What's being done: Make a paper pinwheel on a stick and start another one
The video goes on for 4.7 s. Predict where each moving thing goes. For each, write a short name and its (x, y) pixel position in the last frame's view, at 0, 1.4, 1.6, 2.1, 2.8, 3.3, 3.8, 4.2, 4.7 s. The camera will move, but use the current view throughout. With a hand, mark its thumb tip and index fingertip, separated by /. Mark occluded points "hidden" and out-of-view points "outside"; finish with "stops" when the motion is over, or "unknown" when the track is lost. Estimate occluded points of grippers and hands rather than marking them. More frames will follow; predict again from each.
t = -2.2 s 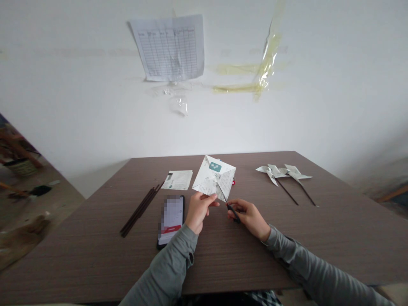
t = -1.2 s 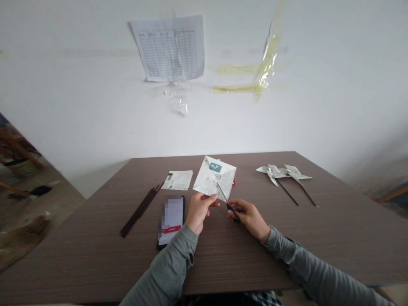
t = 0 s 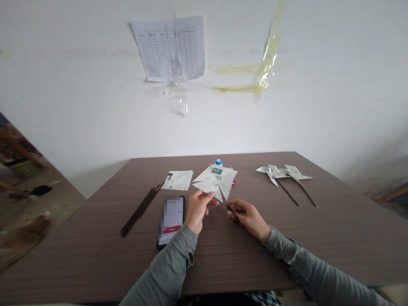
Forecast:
printed paper square with green logo: (215, 182) (223, 188) (224, 191) (226, 186) stops
black-handled scissors: (228, 205) (242, 189) (242, 189) (245, 188) (242, 190) stops
left hand: (218, 192)/(212, 194) (223, 200)/(218, 200) (224, 198)/(216, 201) (226, 199)/(220, 198) (218, 197)/(215, 197) (225, 195)/(218, 197) (220, 197)/(216, 195) (222, 196)/(217, 196) (223, 199)/(219, 195)
right hand: (222, 213)/(225, 208) (241, 195)/(240, 189) (240, 196)/(241, 190) (240, 193)/(244, 188) (236, 194)/(240, 190) (235, 193)/(241, 190) stops

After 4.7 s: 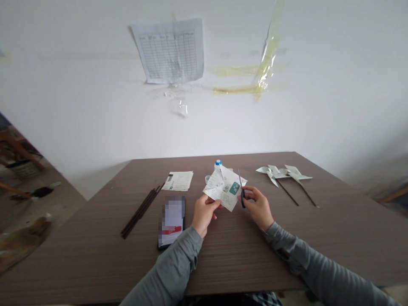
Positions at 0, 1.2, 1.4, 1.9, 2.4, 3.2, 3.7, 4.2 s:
printed paper square with green logo: (225, 186) (208, 178) (206, 177) stops
black-handled scissors: (242, 190) (234, 209) stops
left hand: (224, 200)/(220, 196) (211, 189)/(206, 189) (209, 189)/(204, 189) stops
right hand: (233, 193)/(241, 190) (227, 213)/(231, 211) (227, 216)/(231, 214) stops

